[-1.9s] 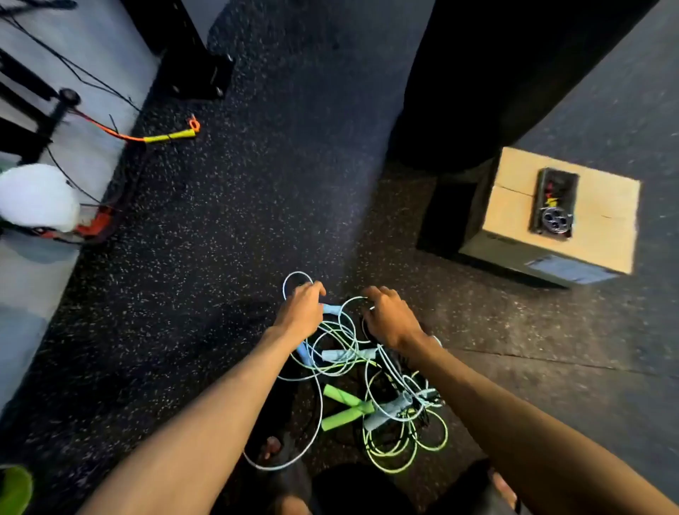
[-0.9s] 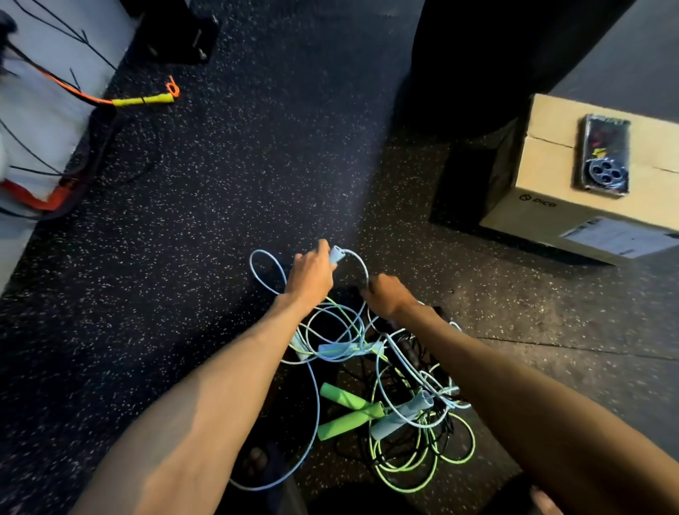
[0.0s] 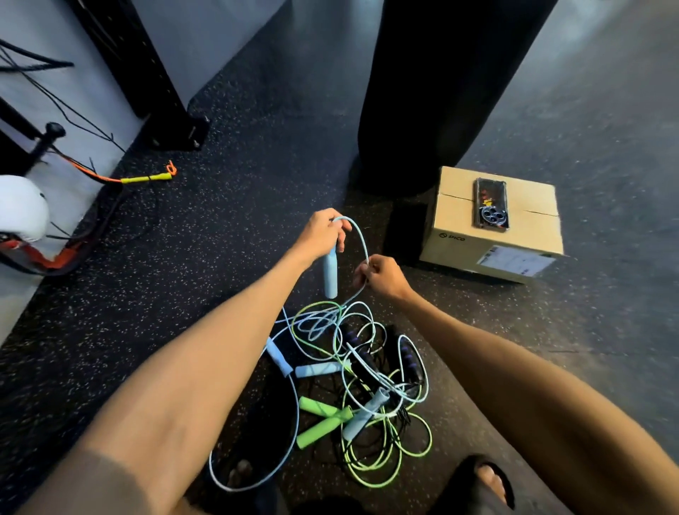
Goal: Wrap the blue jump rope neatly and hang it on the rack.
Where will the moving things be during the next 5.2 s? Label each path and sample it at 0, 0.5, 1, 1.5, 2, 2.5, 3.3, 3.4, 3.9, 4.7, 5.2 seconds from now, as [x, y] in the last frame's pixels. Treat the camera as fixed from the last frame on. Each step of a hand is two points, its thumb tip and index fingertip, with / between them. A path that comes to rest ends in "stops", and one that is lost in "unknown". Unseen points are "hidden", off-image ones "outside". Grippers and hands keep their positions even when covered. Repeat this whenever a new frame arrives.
blue jump rope: [331, 297] [365, 286] [371, 296] [330, 293] [349, 298] [376, 271] [371, 287] [371, 287] [357, 262] [349, 299] [380, 270]
left hand: [334, 227]/[346, 232] [357, 198]/[374, 215] [368, 170]/[388, 181] [360, 184]/[370, 185] [385, 211]/[386, 251] [364, 178]/[382, 183] [395, 221]/[390, 258] [396, 215]/[394, 253] [350, 175]/[375, 182] [384, 240]/[380, 276] [373, 189]/[391, 209]
right hand: [365, 264]/[360, 272] [420, 191]/[423, 197] [388, 255]/[396, 271] [377, 243]/[378, 259] [416, 198]/[419, 199] [402, 268]/[407, 268] [407, 216]/[412, 209] [413, 210]/[415, 205] [389, 269]/[392, 265] [403, 223]/[405, 218] [412, 261]/[403, 255]

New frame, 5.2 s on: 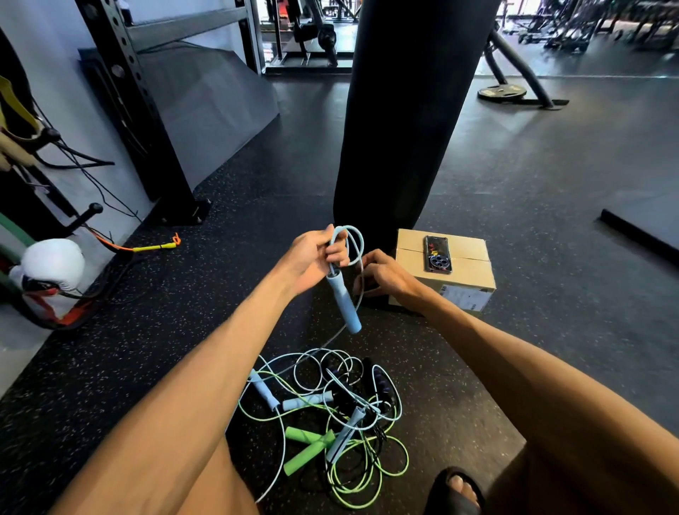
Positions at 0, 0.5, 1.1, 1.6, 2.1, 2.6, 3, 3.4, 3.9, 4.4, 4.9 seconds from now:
blue jump rope: [339, 274] [315, 269] [334, 287] [339, 257] [311, 258] [329, 286] [340, 271] [320, 262] [315, 274] [336, 288] [342, 266]
left hand: [334, 228]/[345, 238] [315, 222]/[326, 234] [346, 257]/[345, 275] [323, 217]/[336, 223] [313, 220]/[321, 228] [344, 256]/[344, 279] [337, 230]/[344, 249] [314, 224]/[329, 229] [326, 240]/[328, 249] [354, 258]/[344, 283] [340, 227]/[352, 242]
right hand: [364, 276]/[359, 273] [348, 282]/[349, 287] [367, 237]/[365, 238] [360, 269]/[356, 271] [344, 282]/[344, 285] [360, 243]/[354, 252] [365, 256]/[364, 259] [352, 296]/[356, 298] [343, 278]/[346, 286] [367, 242]/[366, 248] [368, 247]/[367, 258]

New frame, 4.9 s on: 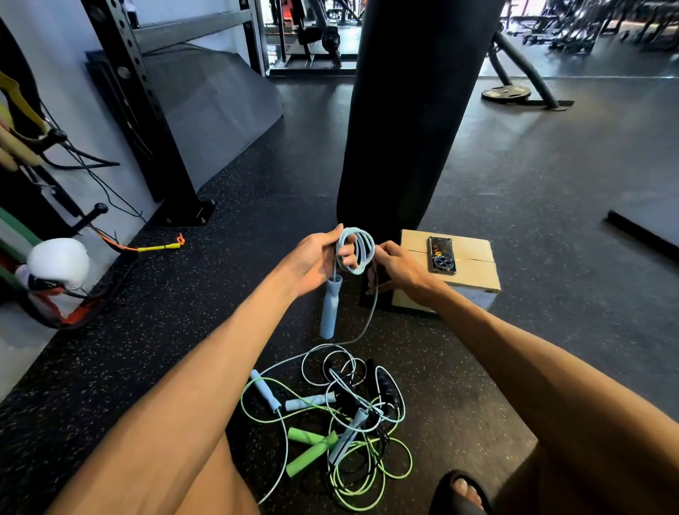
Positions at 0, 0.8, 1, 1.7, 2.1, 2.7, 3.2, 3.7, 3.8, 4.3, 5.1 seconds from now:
blue jump rope: [346, 265] [328, 268] [331, 281] [342, 260] [319, 250] [329, 280] [340, 277] [327, 253] [318, 251] [329, 270] [336, 257]
left hand: [343, 226]/[356, 241] [337, 241]/[334, 251] [345, 247]/[342, 270] [335, 224]/[355, 234] [318, 218]/[330, 223] [345, 257]/[339, 272] [347, 233]/[342, 264] [312, 216]/[330, 220] [306, 216]/[322, 223] [342, 247]/[336, 260] [323, 221]/[344, 232]
right hand: [372, 246]/[370, 257] [346, 267]/[349, 273] [351, 258]/[354, 266] [367, 284]/[358, 287] [349, 301]/[350, 306] [352, 262]/[352, 275] [368, 248]/[371, 257] [358, 286]/[361, 292] [355, 294]/[358, 299] [351, 265]/[350, 283] [365, 274]/[364, 276]

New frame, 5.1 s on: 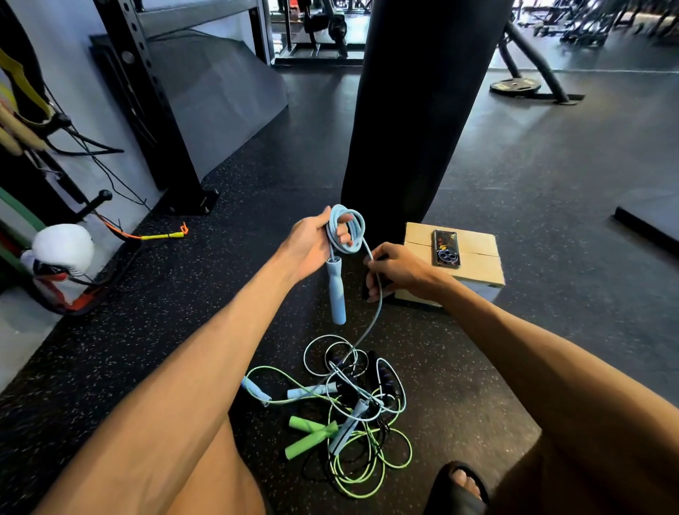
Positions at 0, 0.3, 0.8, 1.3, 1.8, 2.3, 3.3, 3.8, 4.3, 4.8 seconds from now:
blue jump rope: [342, 246] [332, 244] [328, 250] [345, 281] [352, 258] [337, 243] [349, 284] [350, 252] [360, 251] [364, 253]
left hand: [329, 210]/[350, 221] [326, 211]/[340, 217] [336, 230]/[333, 239] [363, 245]/[348, 273] [342, 210]/[360, 233] [323, 207]/[339, 218] [359, 253]/[350, 271] [335, 214]/[353, 229] [361, 227]/[357, 240] [369, 249]/[368, 244]
right hand: [370, 264]/[369, 267] [362, 288]/[363, 296] [358, 264]/[357, 276] [374, 228]/[376, 240] [379, 235]/[373, 269] [365, 295]/[372, 307] [377, 230]/[371, 259] [380, 247]/[378, 265] [382, 219]/[350, 265] [374, 232]/[357, 252]

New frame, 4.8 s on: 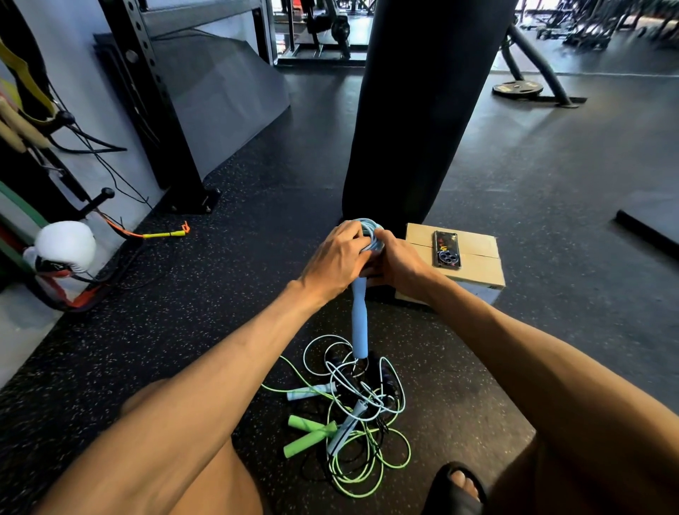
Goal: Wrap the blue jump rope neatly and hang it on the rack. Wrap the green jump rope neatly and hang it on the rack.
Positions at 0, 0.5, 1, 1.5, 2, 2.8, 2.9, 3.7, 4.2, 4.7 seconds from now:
blue jump rope: [365, 253] [328, 256] [231, 273] [129, 281] [58, 315] outside outside outside stops
left hand: [369, 248]/[369, 244] [323, 228]/[320, 219] [211, 244]/[213, 251] [95, 255]/[94, 264] [17, 311]/[22, 313] outside outside [10, 368]/outside [139, 315]/[143, 314] [281, 371]/[283, 371]
right hand: [375, 232]/[357, 251] [342, 232]/[319, 247] [231, 234]/[222, 265] [126, 257]/[127, 263] [39, 291]/[45, 288] outside outside [53, 329]/[47, 332] [172, 306]/[174, 314] [310, 361]/[313, 367]

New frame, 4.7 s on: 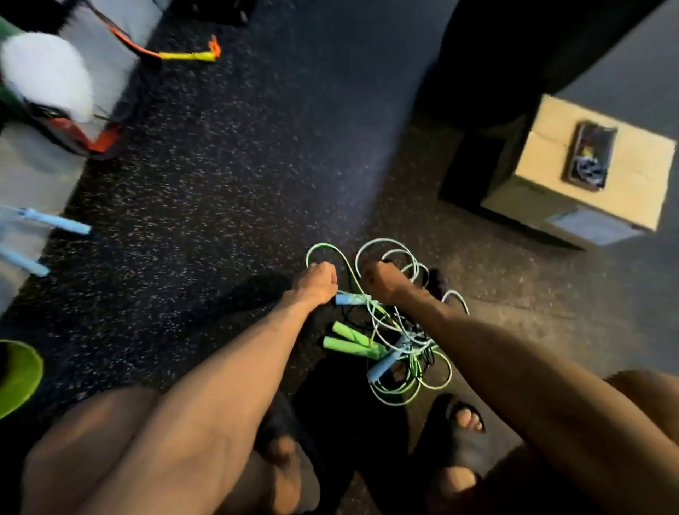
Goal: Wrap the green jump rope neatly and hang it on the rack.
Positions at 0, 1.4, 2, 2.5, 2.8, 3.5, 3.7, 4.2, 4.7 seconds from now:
green jump rope: [371, 348] [400, 279] [398, 286] [416, 313] [417, 333] [428, 265] [394, 261] [377, 309] [408, 313]
left hand: [333, 287]/[335, 286] [376, 270]/[374, 247] [449, 192]/[437, 178] [438, 219]/[459, 227] [477, 214]/[481, 254] [407, 134]/[446, 122] [395, 128]/[423, 128] [449, 201]/[439, 231] [477, 198]/[484, 234]
right hand: [367, 282]/[370, 287] [433, 267]/[434, 281] [480, 224]/[482, 232] [498, 210]/[477, 210] [509, 199]/[489, 183] [447, 242]/[444, 244] [446, 240]/[439, 245] [464, 222]/[477, 223] [511, 185]/[482, 201]

